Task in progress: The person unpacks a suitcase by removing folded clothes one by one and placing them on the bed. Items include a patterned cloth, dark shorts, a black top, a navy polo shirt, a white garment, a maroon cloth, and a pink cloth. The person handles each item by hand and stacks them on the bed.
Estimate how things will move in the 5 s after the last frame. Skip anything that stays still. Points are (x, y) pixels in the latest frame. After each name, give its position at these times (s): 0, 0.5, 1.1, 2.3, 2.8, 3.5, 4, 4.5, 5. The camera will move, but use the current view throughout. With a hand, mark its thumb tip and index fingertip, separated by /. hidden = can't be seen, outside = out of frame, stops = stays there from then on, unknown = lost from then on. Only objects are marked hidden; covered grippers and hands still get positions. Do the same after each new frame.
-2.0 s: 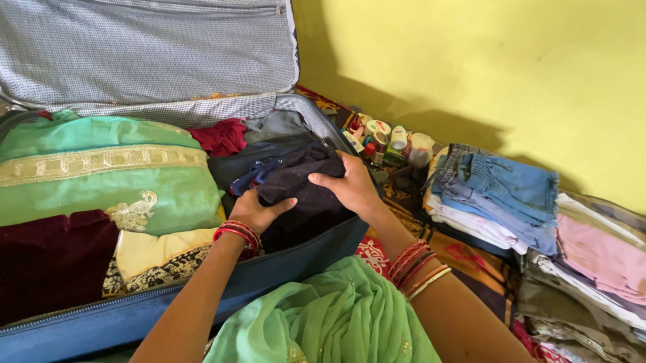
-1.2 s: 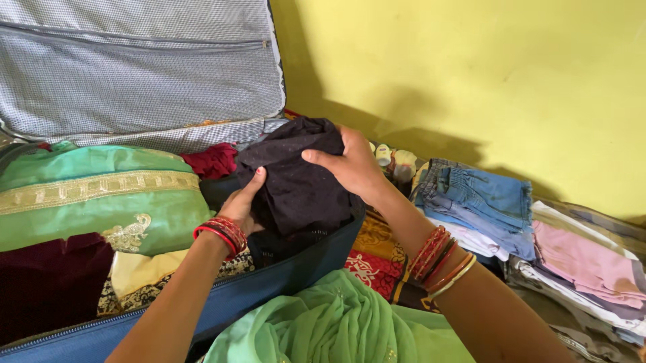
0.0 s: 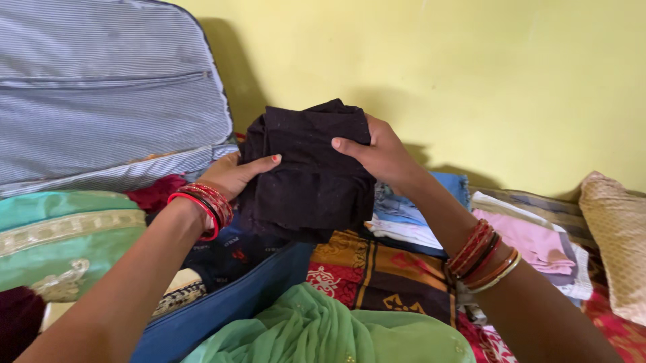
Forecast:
folded black top: (308, 169) (378, 171) (486, 177) (588, 166) (568, 162) (517, 162) (503, 174) (493, 179) (491, 181)
left hand: (278, 156)/(264, 159) (330, 154)/(325, 152) (401, 161)/(388, 162) (479, 182)/(467, 175) (487, 190)/(476, 180) (490, 204)/(477, 187) (489, 209)/(479, 188) (485, 233)/(493, 203) (466, 249)/(479, 228)
right hand: (335, 143)/(332, 125) (392, 148)/(387, 132) (462, 156)/(460, 139) (536, 190)/(533, 173) (538, 193)/(540, 180) (530, 193)/(530, 182) (523, 206)/(523, 193) (499, 205)/(503, 198) (473, 215)/(486, 200)

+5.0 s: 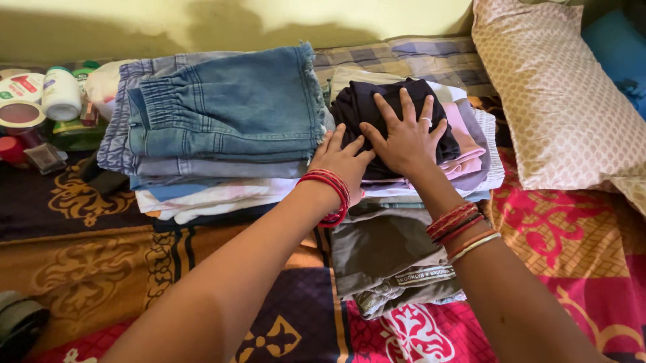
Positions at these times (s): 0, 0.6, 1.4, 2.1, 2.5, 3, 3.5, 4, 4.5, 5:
folded black top: (392, 127) (419, 124) stops
left hand: (360, 193)/(373, 150) (367, 204)/(374, 153) (317, 126)/(326, 94) unknown
right hand: (362, 130)/(378, 96) (376, 133)/(375, 103) (403, 93)/(389, 47) unknown

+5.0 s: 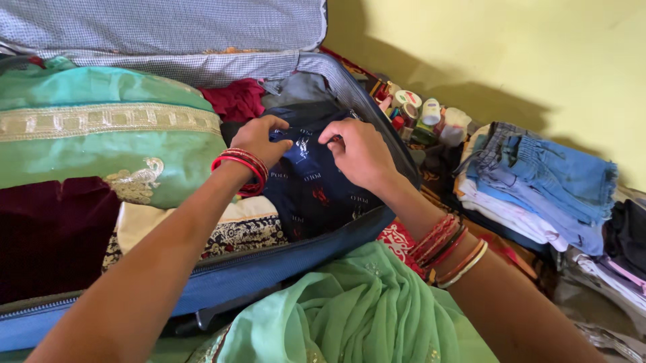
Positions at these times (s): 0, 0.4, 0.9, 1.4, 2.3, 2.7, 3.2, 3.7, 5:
navy Polo-print shirt: (313, 176) (313, 176) (313, 176) (307, 174) (305, 170) (300, 172) (298, 167) (317, 141) (365, 125)
left hand: (288, 145)/(282, 127) (284, 164)/(265, 140) (289, 160)/(267, 142) (288, 152)/(281, 148) (298, 175)/(304, 151) (291, 161)/(285, 146) (282, 137)/(287, 131) (305, 102)/(314, 103) (320, 97)/(326, 80)
right hand: (330, 144)/(323, 139) (332, 162)/(325, 151) (333, 166)/(328, 150) (329, 167)/(327, 155) (308, 168)/(314, 142) (313, 165)/(325, 140) (331, 139)/(333, 142) (361, 121)/(328, 130) (407, 127)/(410, 92)

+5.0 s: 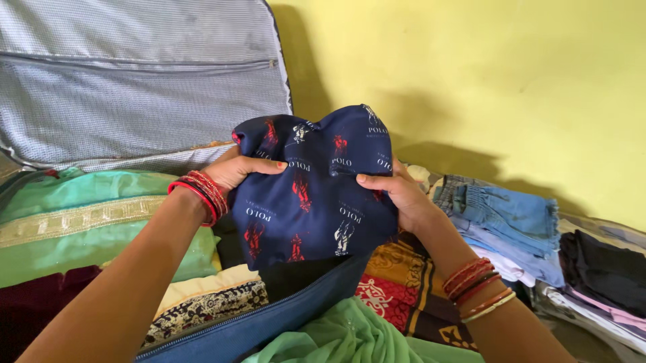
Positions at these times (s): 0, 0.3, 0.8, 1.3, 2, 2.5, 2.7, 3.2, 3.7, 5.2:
navy Polo-print shirt: (313, 188) (333, 184) (398, 185) (468, 193) (523, 193) (531, 189) (530, 190) (516, 195) (500, 197) (477, 203)
left hand: (283, 168)/(289, 153) (304, 167)/(311, 148) (367, 171)/(367, 135) (432, 181)/(433, 148) (492, 183)/(492, 139) (511, 181)/(522, 130) (510, 181)/(519, 133) (496, 186)/(509, 138) (472, 188)/(479, 143) (478, 189)/(477, 176)
right hand: (360, 181)/(362, 151) (376, 179)/(379, 142) (443, 184)/(449, 134) (515, 197)/(524, 145) (571, 205)/(583, 159) (572, 203)/(582, 171) (568, 203)/(575, 174) (550, 206)/(555, 182) (529, 206)/(535, 185) (489, 186)/(490, 177)

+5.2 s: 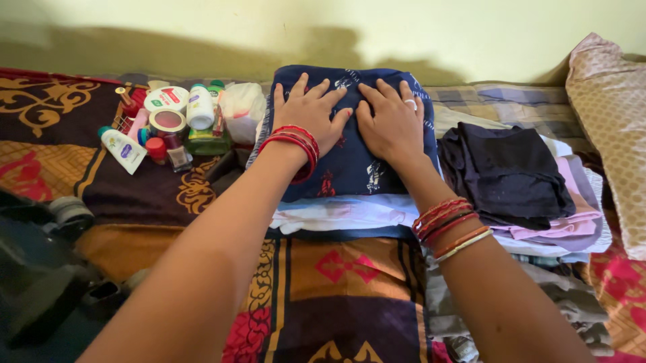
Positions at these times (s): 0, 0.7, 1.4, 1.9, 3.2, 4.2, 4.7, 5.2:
navy Polo-print shirt: (351, 134) (344, 132) (348, 139) (348, 138) (357, 264) stops
left hand: (346, 113)/(342, 88) (348, 115)/(340, 90) (334, 120)/(341, 96) (338, 139)/(338, 107) (236, 247)/(262, 224) unknown
right hand: (361, 102)/(362, 84) (355, 106)/(370, 88) (354, 140)/(362, 104) (354, 141)/(363, 104) (339, 202)/(348, 152) unknown

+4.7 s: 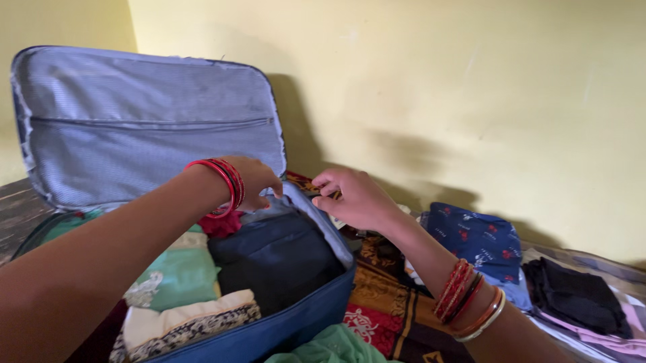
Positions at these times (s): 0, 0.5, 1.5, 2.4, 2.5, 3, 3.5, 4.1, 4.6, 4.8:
white garment with dark embroidered band: (187, 325) (187, 325) (187, 325) (195, 307) (194, 307) (187, 307) (181, 301) (184, 290) (179, 292) (174, 292)
left hand: (265, 209)/(279, 197) (226, 237)/(237, 225) (179, 278)/(177, 260) (178, 301)/(150, 277) (177, 302)/(151, 281) (166, 303)/(128, 278) (166, 290)/(128, 283) (174, 286)/(170, 278) (168, 285)/(166, 278) (158, 278)/(158, 278)
right hand: (314, 202)/(316, 183) (273, 230)/(274, 213) (224, 272)/(223, 260) (249, 278)/(260, 266) (246, 279)/(259, 266) (241, 292)/(253, 282) (243, 276)/(241, 263) (257, 249)/(255, 248) (247, 260)/(242, 254) (242, 278)/(237, 264)

